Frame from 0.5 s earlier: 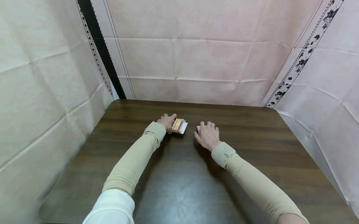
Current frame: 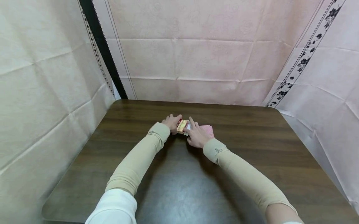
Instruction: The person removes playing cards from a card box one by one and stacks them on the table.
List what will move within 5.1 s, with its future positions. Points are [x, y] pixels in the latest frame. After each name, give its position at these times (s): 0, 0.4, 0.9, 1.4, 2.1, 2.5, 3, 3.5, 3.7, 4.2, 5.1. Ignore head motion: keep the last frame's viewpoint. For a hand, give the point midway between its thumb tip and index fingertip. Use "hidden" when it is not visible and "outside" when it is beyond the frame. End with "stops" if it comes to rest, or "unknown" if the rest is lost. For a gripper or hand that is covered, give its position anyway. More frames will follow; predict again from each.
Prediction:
red and yellow card box: [182, 126] [182, 125] [181, 125] [179, 125] [179, 123] [179, 121] [178, 121] [175, 122] [175, 123] [175, 124] [175, 126]
pink-backed playing card: hidden hidden hidden hidden [186, 122] [186, 121] [185, 122] [182, 125] [182, 126] [182, 128] [203, 134]
left hand: [177, 126] [177, 125] [176, 124] [174, 125] [175, 124] [175, 122] [173, 122] stops
right hand: [184, 134] [186, 134] [188, 129] [187, 130] [186, 124] [184, 122] [183, 124] [182, 121] [178, 126] [180, 129] [203, 131]

